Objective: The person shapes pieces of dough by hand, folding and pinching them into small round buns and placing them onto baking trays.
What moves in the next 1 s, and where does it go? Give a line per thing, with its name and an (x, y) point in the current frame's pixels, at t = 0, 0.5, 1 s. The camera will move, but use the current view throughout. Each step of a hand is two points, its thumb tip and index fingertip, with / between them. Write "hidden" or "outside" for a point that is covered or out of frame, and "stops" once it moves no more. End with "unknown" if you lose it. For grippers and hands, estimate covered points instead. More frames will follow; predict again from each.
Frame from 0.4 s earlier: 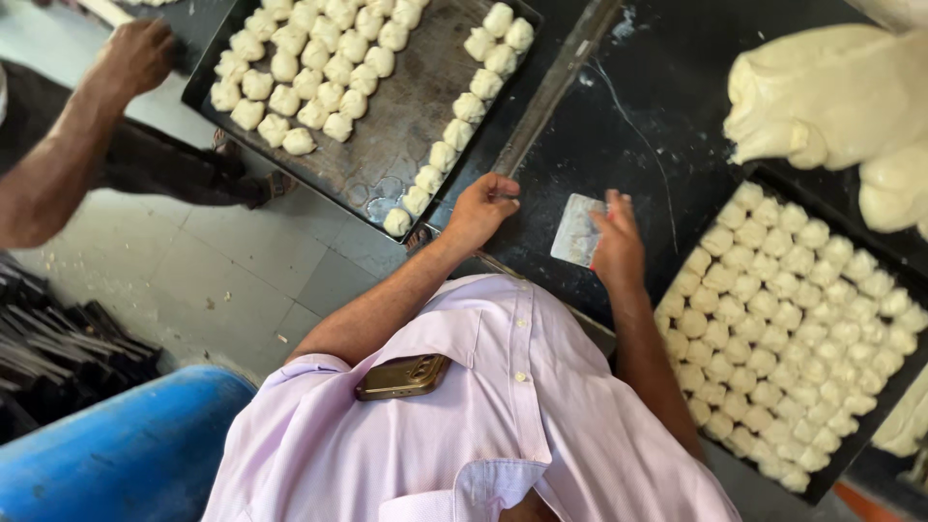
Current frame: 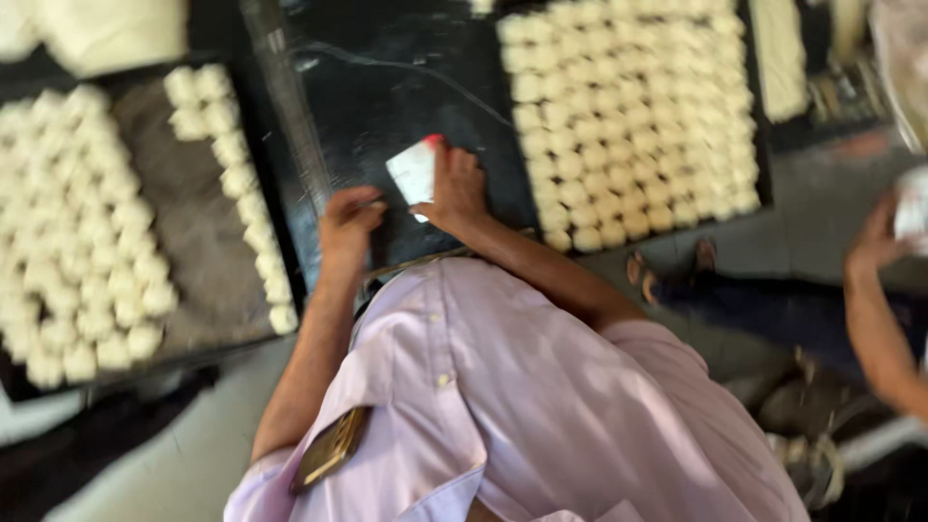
white dough scraper with red grip: (416, 174) (475, 167) (643, 177)
left hand: (377, 209)/(371, 194) (404, 192)/(401, 179) (402, 194)/(399, 182)
right hand: (416, 208)/(443, 140) (462, 202)/(504, 147) (646, 175)/(672, 165)

